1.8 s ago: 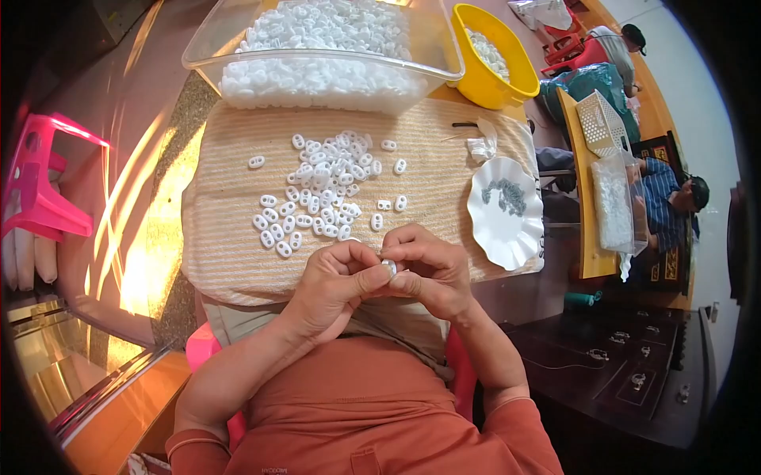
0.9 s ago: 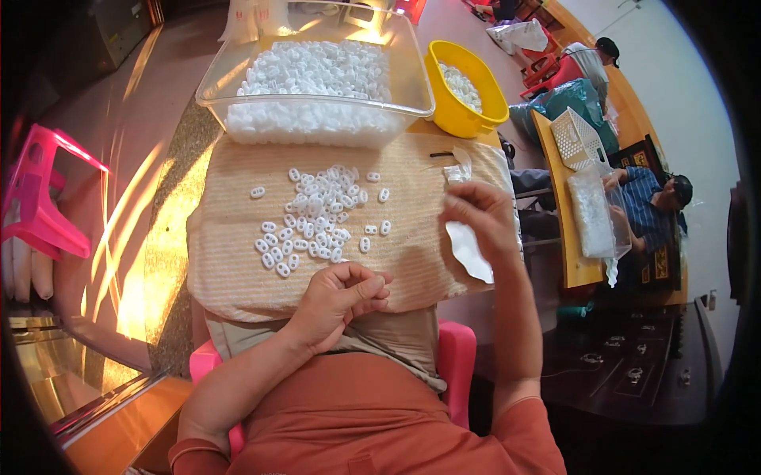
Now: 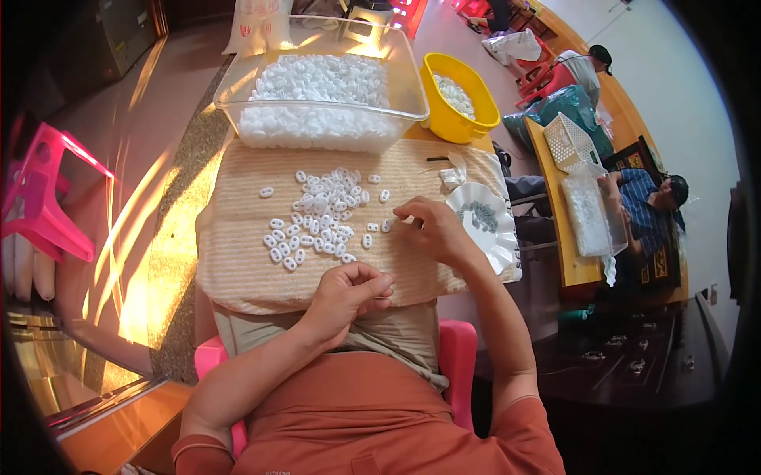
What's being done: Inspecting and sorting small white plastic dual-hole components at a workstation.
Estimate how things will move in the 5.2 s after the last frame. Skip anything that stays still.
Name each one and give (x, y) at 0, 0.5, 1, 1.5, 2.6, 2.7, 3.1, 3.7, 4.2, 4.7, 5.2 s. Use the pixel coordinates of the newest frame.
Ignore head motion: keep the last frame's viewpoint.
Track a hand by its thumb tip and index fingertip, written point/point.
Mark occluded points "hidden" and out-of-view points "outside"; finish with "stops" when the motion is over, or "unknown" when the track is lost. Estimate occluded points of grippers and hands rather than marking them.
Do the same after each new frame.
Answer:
translucent plastic cord-lock insert: (372, 227) (373, 226) (372, 245) (387, 269) (390, 283) (390, 283) (391, 286) stops
left hand: (383, 279)/(385, 279) (383, 274)/(381, 277) (366, 258)/(372, 263) (379, 268)/(382, 270) (384, 279)/(385, 273) (384, 279)/(385, 273) (386, 283)/(387, 277) (386, 285)/(389, 279) unknown
right hand: (406, 227)/(401, 213) (382, 232)/(380, 222) (383, 244)/(383, 239) (391, 269)/(386, 271) (477, 214)/(477, 207) (477, 213)/(476, 207) (476, 213)/(474, 208) (473, 215)/(467, 215) (473, 219)/(468, 218) (470, 215)/(464, 212) (473, 220)/(470, 217)

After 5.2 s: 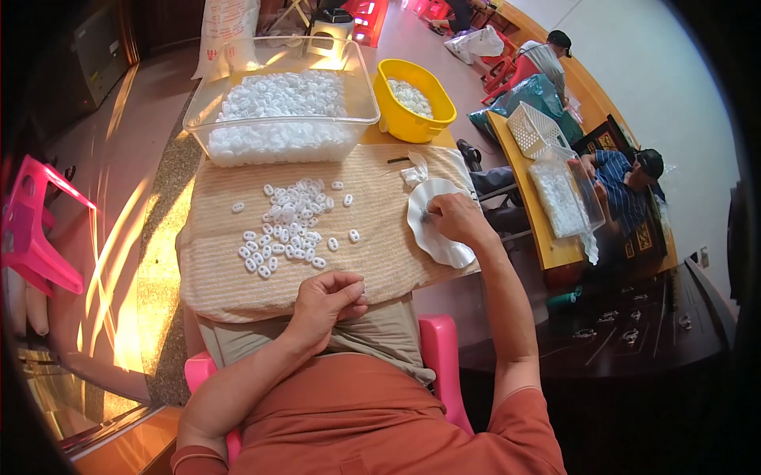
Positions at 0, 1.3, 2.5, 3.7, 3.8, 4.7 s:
tiny metal spring: hidden (436, 212) (362, 281) hidden hidden hidden
right hand: (439, 215)/(436, 212) (439, 221)/(438, 215) (367, 279)/(363, 276) (364, 284)/(360, 285) (363, 285)/(359, 287) (371, 282)/(363, 278)

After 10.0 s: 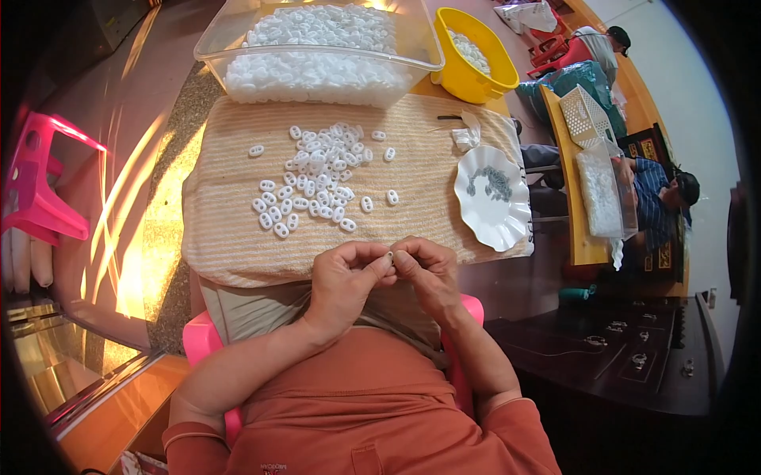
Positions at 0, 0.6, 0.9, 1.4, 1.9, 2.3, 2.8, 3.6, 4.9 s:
translucent plastic cord-lock insert: (390, 255) (391, 249) (392, 250) (393, 253) (393, 254) (388, 245) (376, 235) (357, 218) (367, 226)
white oval two-hole cord-lock shell: (366, 203) (366, 203) (366, 203) (366, 203) (366, 203) (366, 203) (365, 203) hidden (388, 217)
right hand: (398, 255)/(390, 255) (407, 247)/(392, 247) (405, 250)/(396, 242) (403, 253)/(395, 249) (403, 255)/(395, 252) (415, 243)/(408, 237) (375, 213)/(377, 201) (395, 228)/(386, 211) (393, 230)/(389, 209)

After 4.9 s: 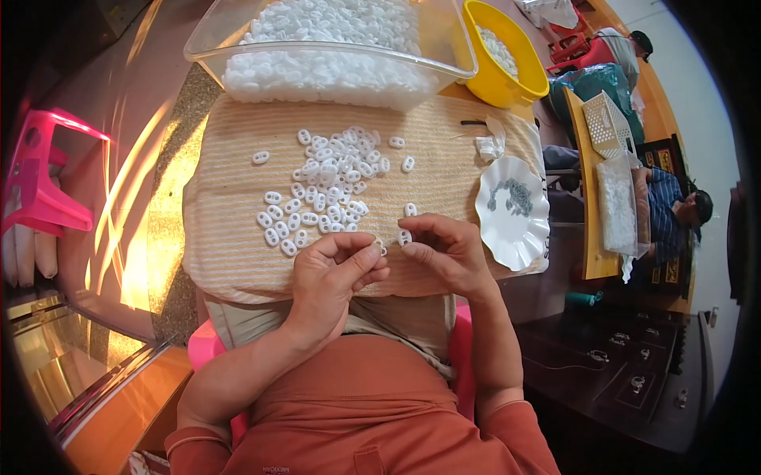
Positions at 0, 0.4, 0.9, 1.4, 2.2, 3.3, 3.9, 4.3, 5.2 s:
translucent plastic cord-lock insert: (380, 247) (384, 251) (385, 251) (386, 253) (387, 253) (390, 260) (393, 266) (393, 263) hidden
white oval two-hole cord-lock shell: (404, 237) (401, 243) (402, 244) (400, 246) hidden (399, 258) stops
left hand: (371, 250)/(371, 240) (375, 253)/(375, 243) (377, 254)/(377, 245) (378, 256)/(378, 246) (379, 257)/(381, 247) (379, 261)/(382, 253) (384, 268)/(384, 260) (386, 263)/(386, 256) (390, 263)/(385, 262)

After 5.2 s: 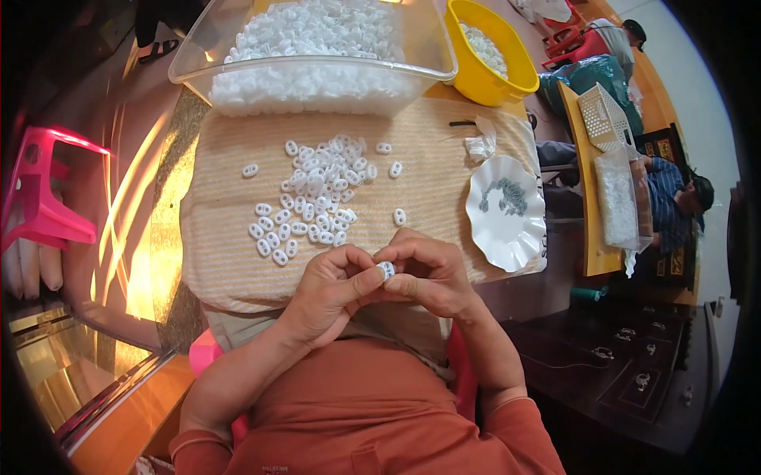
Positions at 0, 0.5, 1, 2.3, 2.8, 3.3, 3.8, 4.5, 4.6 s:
white oval two-hole cord-lock shell: (385, 271) (404, 246) hidden hidden hidden hidden hidden hidden hidden
translucent plastic cord-lock insert: hidden hidden hidden hidden (368, 246) (380, 256) (379, 259) (383, 250) (383, 250)
left hand: (377, 271)/(373, 270) (372, 266)/(379, 266) (383, 274)/(389, 273) (382, 271)/(383, 270) (362, 248)/(375, 244) (367, 253)/(377, 252) stops
right hand: (387, 286)/(378, 262) (402, 259)/(403, 248) (517, 84)/(514, 77) (355, 201)/(360, 199) (378, 251)/(378, 244) (384, 268)/(381, 251) (400, 251)/(394, 236) stops

